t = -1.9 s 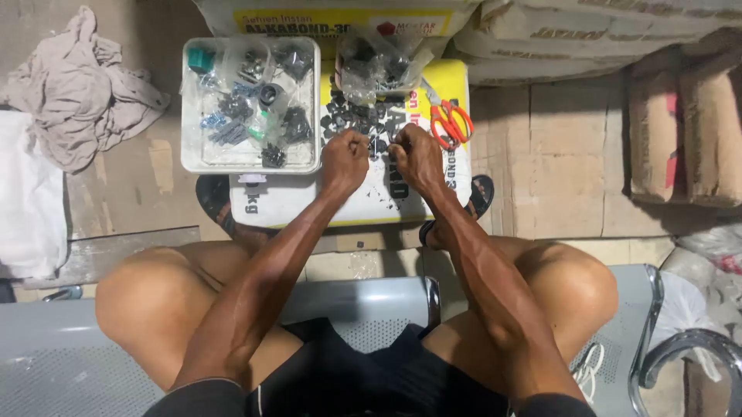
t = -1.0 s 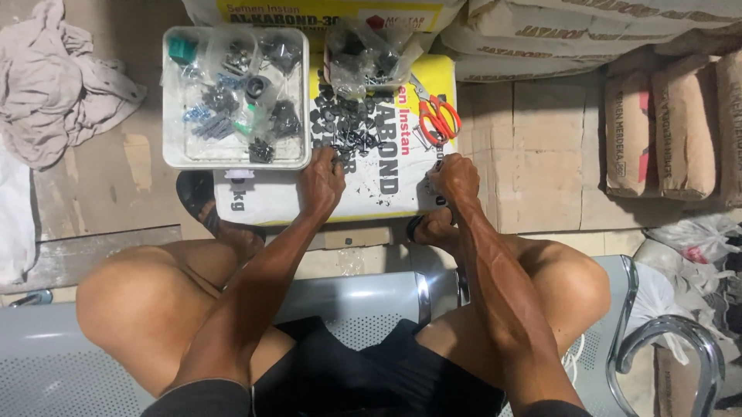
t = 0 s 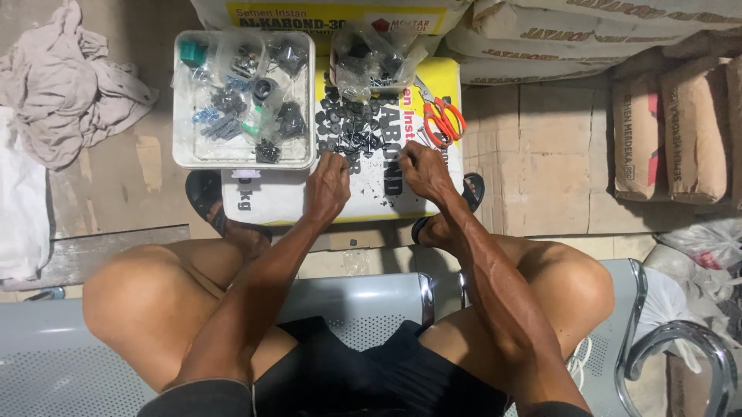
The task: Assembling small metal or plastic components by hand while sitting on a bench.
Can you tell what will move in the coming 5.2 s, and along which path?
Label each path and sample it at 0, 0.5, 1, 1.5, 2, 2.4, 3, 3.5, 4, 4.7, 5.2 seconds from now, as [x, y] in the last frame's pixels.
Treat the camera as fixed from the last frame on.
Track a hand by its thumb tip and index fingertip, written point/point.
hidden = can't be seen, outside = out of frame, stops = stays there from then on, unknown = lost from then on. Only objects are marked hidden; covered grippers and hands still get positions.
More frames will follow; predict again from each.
small metal pin with black plastic part: hidden [374, 149] [376, 153] [381, 117] hidden hidden hidden hidden hidden hidden hidden
small metal pin with black plastic part: hidden hidden hidden hidden hidden hidden hidden hidden [421, 113] [388, 126] [390, 120]
left hand: [343, 173]/[345, 170] [367, 147]/[364, 139] [369, 153]/[374, 148] [370, 118]/[374, 112] [364, 179]/[364, 175] [339, 173]/[342, 165] [349, 171]/[354, 168] [356, 138]/[362, 139] [373, 115]/[377, 112] [378, 119]/[385, 114] [376, 114]/[385, 113]
right hand: [405, 157]/[401, 163] [386, 154]/[381, 156] [383, 159]/[383, 161] [374, 132]/[375, 111] [400, 146]/[409, 141] [422, 141]/[424, 138] [423, 136]/[420, 130] [422, 124]/[423, 125] [415, 126]/[417, 128] [400, 130]/[400, 137] [386, 126]/[392, 110]

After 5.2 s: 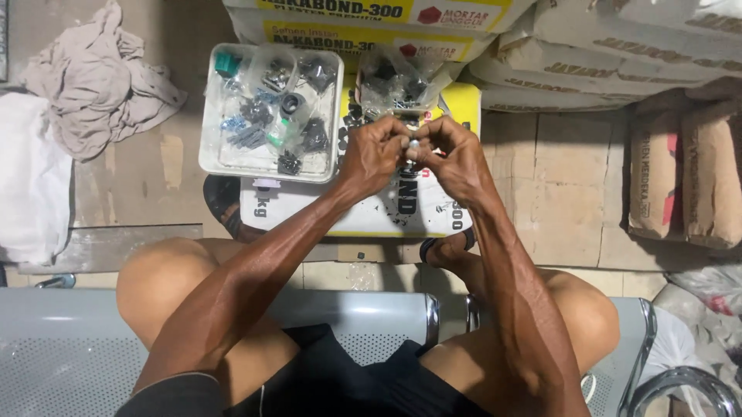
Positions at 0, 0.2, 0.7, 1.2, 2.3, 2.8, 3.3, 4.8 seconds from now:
left hand: [399, 137]/[409, 136] [389, 151]/[404, 148] [354, 195]/[355, 187] [355, 190]/[358, 184] [358, 188]/[354, 180] [368, 187]/[367, 184] [388, 167]/[388, 162] [373, 209]/[373, 194]
right hand: [409, 149]/[416, 134] [406, 156]/[411, 149] [426, 176]/[431, 169] [444, 204]/[446, 201] [397, 193]/[394, 192] [406, 184]/[402, 184] [409, 170]/[407, 155] [431, 166]/[430, 160]

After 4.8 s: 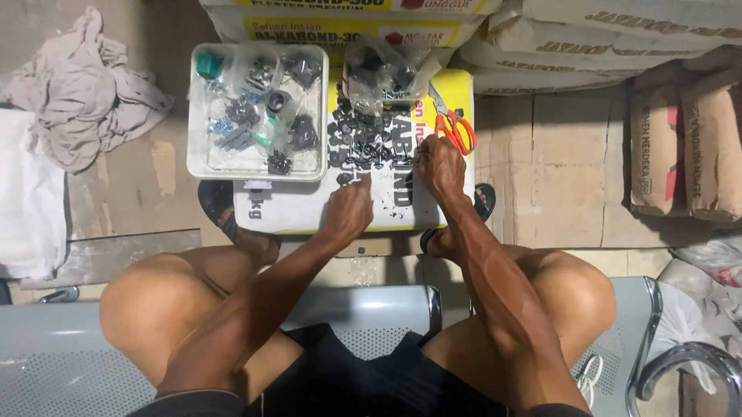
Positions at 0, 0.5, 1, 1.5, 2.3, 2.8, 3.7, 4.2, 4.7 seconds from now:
small metal pin with black plastic part: hidden hidden hidden [393, 167] [381, 157] [386, 156] hidden hidden hidden
left hand: [368, 204]/[367, 189] [358, 177]/[360, 177] [368, 170]/[363, 179] [361, 179]/[361, 181] [372, 143]/[373, 137] [377, 154]/[384, 149] [375, 143]/[383, 145] [387, 186]/[389, 186] [391, 158]/[396, 137]
right hand: [425, 156]/[423, 150] [402, 172]/[401, 171] [401, 181]/[402, 178] [392, 168]/[393, 158] [390, 165]/[384, 149] [389, 163]/[386, 151] [413, 142]/[416, 141] [403, 163]/[405, 152] [410, 160]/[408, 151]

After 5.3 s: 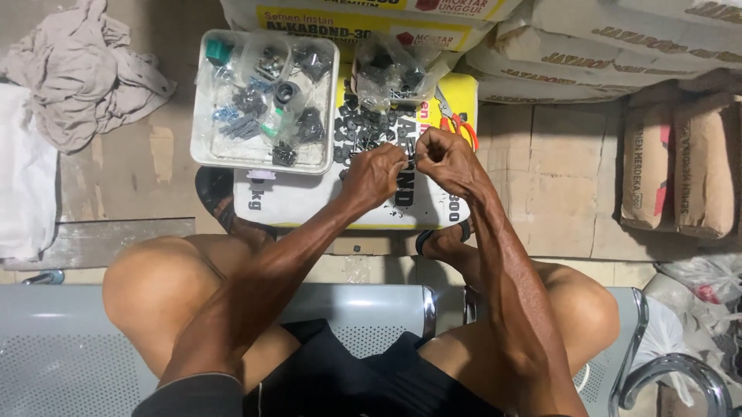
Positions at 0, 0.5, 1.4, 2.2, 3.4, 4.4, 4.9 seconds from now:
small metal and black plastic component: hidden hidden hidden [422, 153] [416, 132] [415, 143] [419, 149]
left hand: [400, 160]/[402, 165] [406, 145]/[400, 145] [379, 181]/[378, 181] [392, 170]/[395, 168] [400, 138]/[404, 140] [406, 144]/[404, 149] [410, 148]/[410, 147]
right hand: [418, 162]/[418, 157] [408, 154]/[416, 150] [432, 196]/[436, 185] [426, 158]/[424, 149] [430, 141]/[428, 121] [419, 151]/[416, 146] [422, 159]/[424, 151]

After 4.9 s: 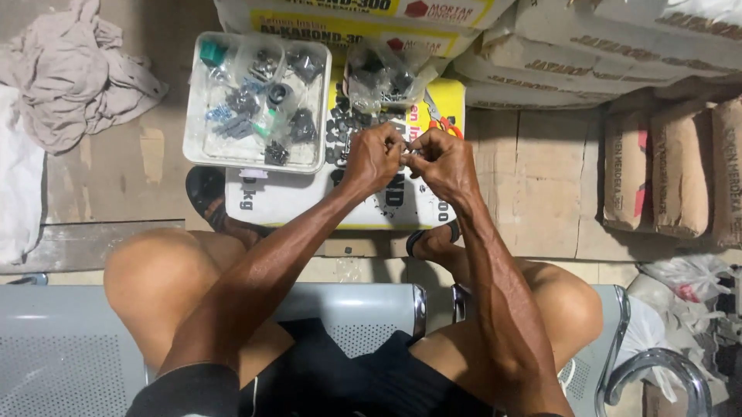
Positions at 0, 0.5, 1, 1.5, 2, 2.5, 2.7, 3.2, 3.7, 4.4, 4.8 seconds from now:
left hand: [399, 147]/[400, 147] [364, 179]/[362, 182] [360, 175]/[361, 181] [397, 152]/[406, 137] [386, 144]/[388, 149] [389, 150]/[393, 154] [400, 144]/[399, 145] [373, 175]/[372, 176] [362, 183]/[362, 181] [393, 164]/[401, 149] [387, 160]/[391, 161]
right hand: [411, 158]/[413, 149] [432, 198]/[430, 193] [416, 160]/[410, 146] [416, 148]/[417, 139] [407, 147]/[406, 136] [407, 152]/[402, 145] [408, 154]/[412, 144] [418, 187]/[428, 179] [432, 175]/[430, 174] [416, 159]/[415, 155] [414, 156]/[412, 146]

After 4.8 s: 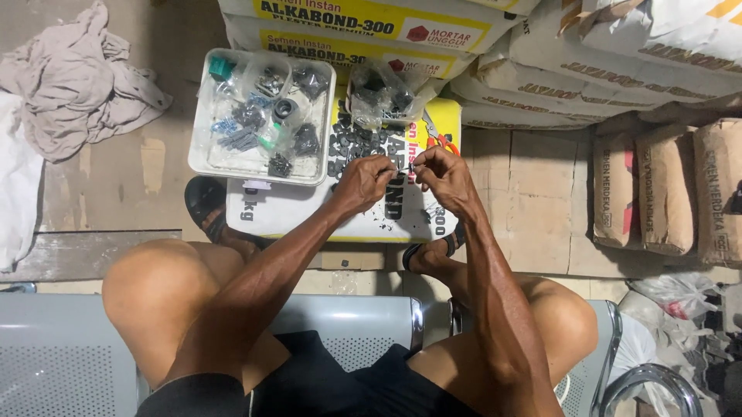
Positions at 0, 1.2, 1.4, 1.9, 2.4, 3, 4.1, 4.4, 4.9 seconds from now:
left hand: [390, 174]/[393, 176] [371, 182]/[371, 182] [370, 188]/[370, 189] [385, 174]/[395, 163] [389, 166]/[388, 168] [384, 174]/[381, 181] [370, 187]/[371, 185] [359, 189]/[358, 190] [369, 187]/[366, 191]
right hand: [417, 171]/[415, 162] [423, 204]/[428, 199] [422, 205]/[424, 194] [404, 178]/[405, 171] [415, 167]/[413, 161] [410, 179]/[410, 176] [417, 197]/[425, 188] [405, 195]/[414, 184] [383, 165]/[381, 166]

